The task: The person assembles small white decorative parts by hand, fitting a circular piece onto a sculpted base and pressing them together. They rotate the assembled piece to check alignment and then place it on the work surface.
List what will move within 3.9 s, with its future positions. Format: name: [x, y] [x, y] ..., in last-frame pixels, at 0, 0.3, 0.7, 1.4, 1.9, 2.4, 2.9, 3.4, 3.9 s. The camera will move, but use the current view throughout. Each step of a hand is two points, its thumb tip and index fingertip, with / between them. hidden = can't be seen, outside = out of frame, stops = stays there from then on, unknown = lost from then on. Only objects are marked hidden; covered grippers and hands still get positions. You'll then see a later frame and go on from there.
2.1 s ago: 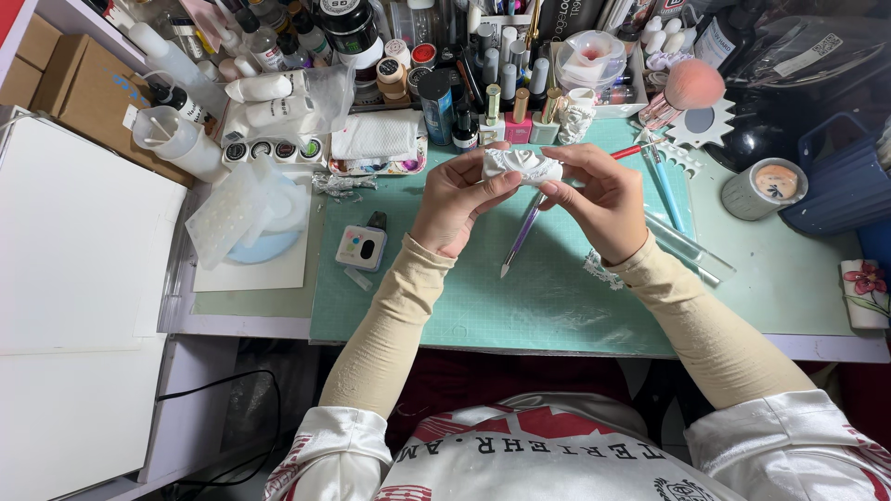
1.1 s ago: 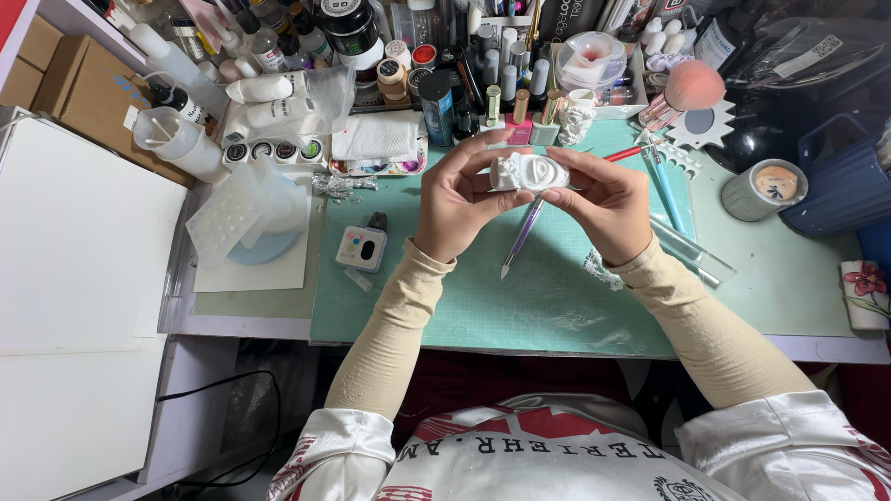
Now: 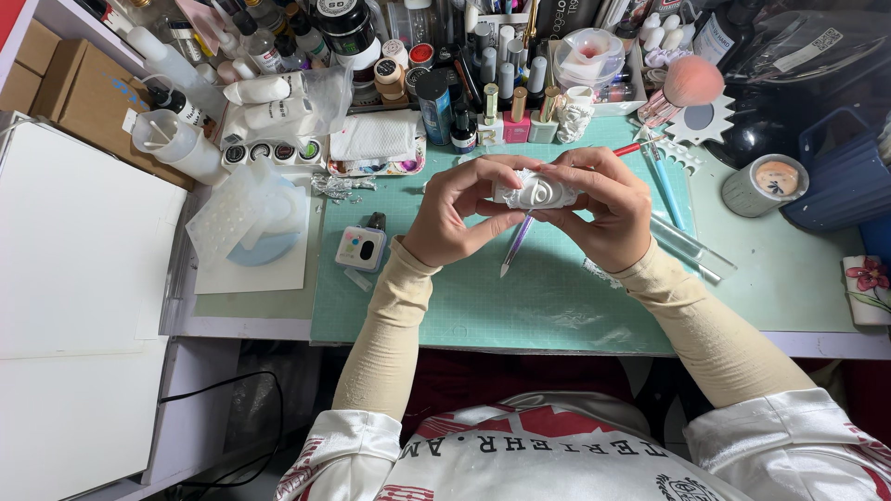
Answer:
white sculpted cylindrical base with eye relief: [533, 192] [534, 189] [536, 186] [528, 185] [548, 166] [585, 117] [567, 119] [554, 133] [570, 149]
white ornate oval frame piece: [537, 191] [537, 188] [539, 185] [530, 183] [550, 164] [590, 122] [571, 125] [553, 140] [570, 153]
left hand: [521, 220]/[518, 187] [516, 205]/[521, 174] [512, 193]/[522, 170] [512, 204]/[520, 162] [526, 175]/[561, 138] [553, 118]/[575, 75] [547, 117]/[568, 86] [533, 124]/[553, 70] [551, 129]/[579, 88]
right hand: [536, 214]/[543, 170] [537, 215]/[544, 167] [538, 212]/[542, 161] [535, 207]/[534, 165] [550, 193]/[568, 152] [579, 154]/[604, 116] [577, 163]/[590, 121] [558, 173]/[561, 134] [561, 204]/[588, 114]

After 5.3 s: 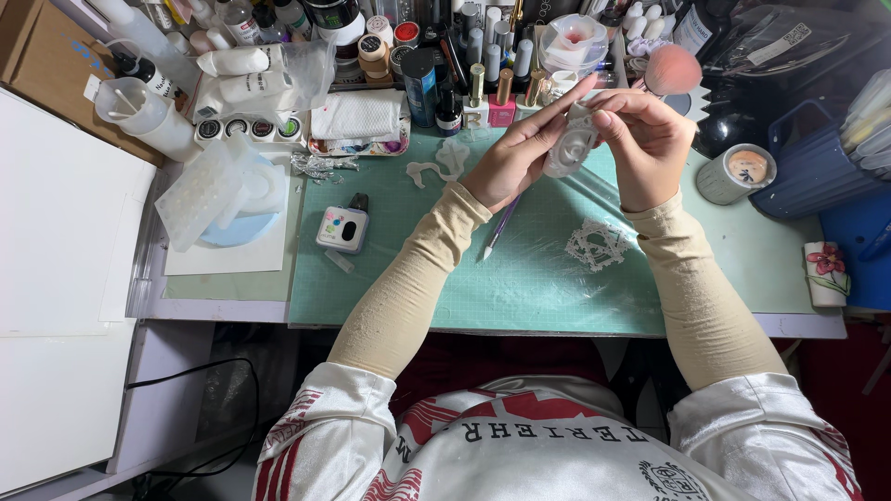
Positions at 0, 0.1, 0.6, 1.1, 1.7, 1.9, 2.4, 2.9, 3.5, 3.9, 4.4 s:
white sculpted cylindrical base with eye relief: [571, 142] [574, 145] [576, 142] [577, 141] [557, 115] [554, 112] [552, 109] [553, 109] [555, 111] [559, 109] [562, 107]
white ornate oval frame piece: [572, 143] [576, 146] [576, 143] [577, 142] [557, 114] [554, 112] [552, 109] [554, 111] [555, 112] [564, 112] [565, 110]
left hand: [560, 119]/[588, 83] [562, 124]/[590, 87] [560, 118]/[595, 81] [560, 114]/[596, 81] [529, 97]/[552, 52] [529, 95]/[544, 50] [525, 93]/[544, 49] [528, 94]/[551, 53] [528, 93]/[548, 51] [538, 103]/[549, 57] [547, 115]/[555, 50]
right hand: [599, 116]/[600, 110] [600, 114]/[602, 108] [600, 114]/[604, 108] [600, 113]/[606, 105] [572, 138]/[597, 91] [573, 133]/[601, 100] [557, 145]/[578, 114] [553, 146]/[574, 105] [553, 147]/[581, 104] [557, 148]/[580, 102] [558, 148]/[574, 101]

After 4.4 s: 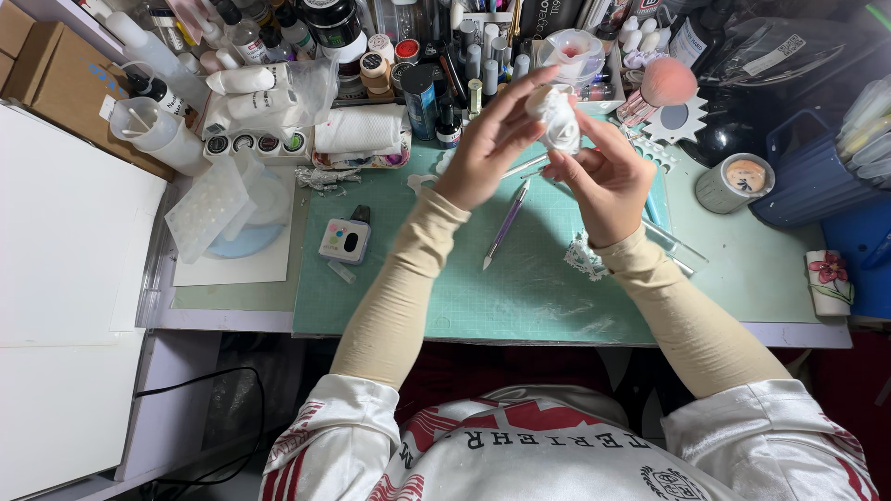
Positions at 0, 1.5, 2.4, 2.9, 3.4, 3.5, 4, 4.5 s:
white sculpted cylindrical base with eye relief: [557, 120] [534, 147] [546, 128] [529, 150] [513, 170] [502, 181] [505, 177] [498, 180]
white ornate oval frame piece: [560, 122] [532, 146] [546, 127] [522, 149] [508, 169] [500, 180] stops
left hand: [542, 128]/[548, 66] [533, 167]/[539, 125] [522, 125]/[528, 82] [514, 178]/[529, 124] [499, 192]/[515, 150] [488, 204]/[500, 165] [488, 192]/[503, 156] [484, 205]/[498, 167]
right hand: [554, 159]/[569, 113] [550, 173]/[547, 122] [549, 155]/[558, 113] [537, 172]/[538, 132] [523, 194]/[520, 154] [519, 200]/[511, 171] [511, 198]/[515, 164] [518, 206]/[511, 178]

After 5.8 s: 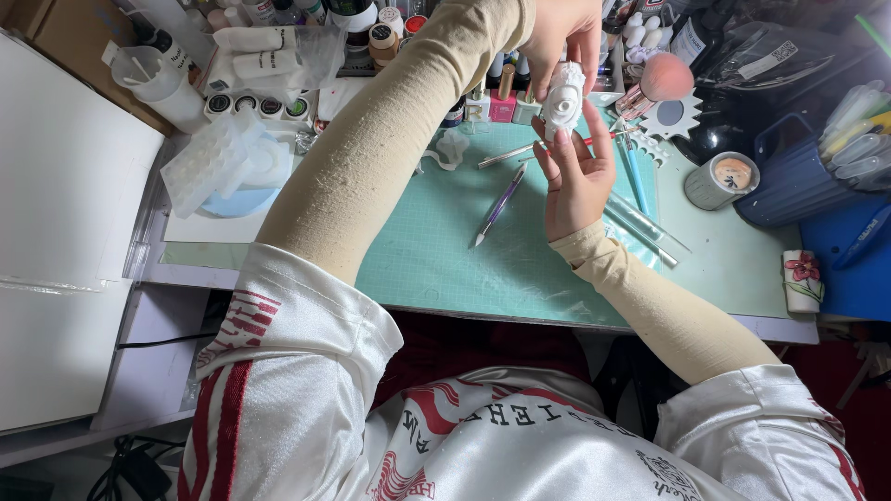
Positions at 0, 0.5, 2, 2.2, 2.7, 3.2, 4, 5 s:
white sculpted cylindrical base with eye relief: [562, 103] [555, 103] [531, 106] [519, 125] [503, 132] [518, 125] stops
white ornate oval frame piece: [562, 103] [555, 103] [531, 106] [521, 124] [521, 135] [585, 239] [598, 238] [582, 244]
left hand: [539, 98]/[589, 80] [533, 96]/[583, 75] [510, 116]/[537, 76] [505, 137]/[520, 95] [501, 152]/[509, 109] stops
right hand: [562, 134]/[583, 101] [557, 134]/[584, 92] [570, 122]/[555, 96] [555, 127]/[543, 116] [541, 141]/[545, 130] [610, 231]/[610, 227] [606, 235]/[604, 216] [587, 241]/[584, 220]

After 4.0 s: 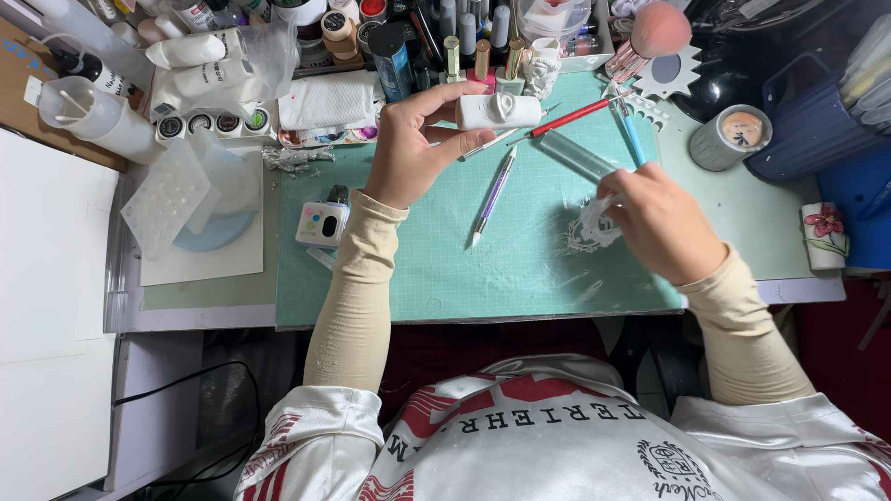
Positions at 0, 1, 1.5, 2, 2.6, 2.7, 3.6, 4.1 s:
white sculpted cylindrical base with eye relief: [498, 111] [497, 112] [496, 111] [498, 110] [519, 151] [528, 162] [521, 166] [519, 167]
white ornate oval frame piece: [599, 220] [582, 227] [588, 220] [710, 77] hidden hidden [681, 69] [681, 69]
white lacy filigree piece: [583, 235] [579, 233] [585, 224] [706, 83] hidden hidden [669, 81] [669, 81]
left hand: [490, 137]/[485, 87] [488, 137]/[483, 87] [486, 135]/[484, 84] [488, 134]/[485, 84] [498, 167]/[510, 107] [506, 176]/[522, 116] [507, 155]/[531, 132] [504, 152]/[531, 128]
right hand: [606, 213]/[602, 194] [587, 222]/[581, 199] [595, 220]/[577, 189] [719, 64]/[730, 21] [651, 71]/[645, 48] [601, 113]/[586, 91] [536, 143]/[528, 130] [534, 126]/[525, 119]

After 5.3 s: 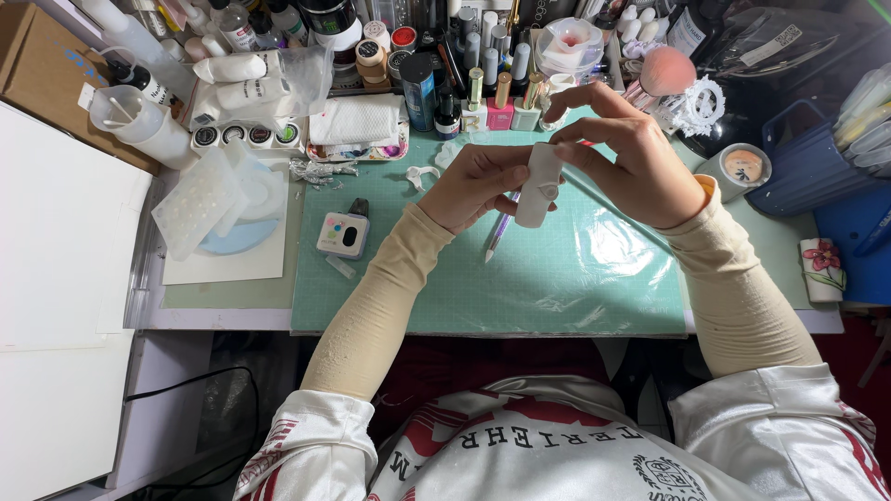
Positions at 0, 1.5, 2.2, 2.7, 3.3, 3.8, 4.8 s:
white sculpted cylindrical base with eye relief: [537, 185] [536, 183] [535, 182] [544, 189] [628, 85] [591, 103] [595, 100]
left hand: [526, 171]/[551, 150] [519, 170]/[552, 154] [516, 168]/[549, 151] [532, 176]/[556, 158] [498, 116]/[515, 102] [492, 119]/[508, 111] [561, 99]/[568, 84]
right hand: [552, 156]/[547, 148] [551, 158]/[547, 150] [554, 166]/[549, 146] [558, 165]/[555, 159] [634, 74]/[646, 54] [594, 92]/[609, 83] [609, 103]/[611, 86]

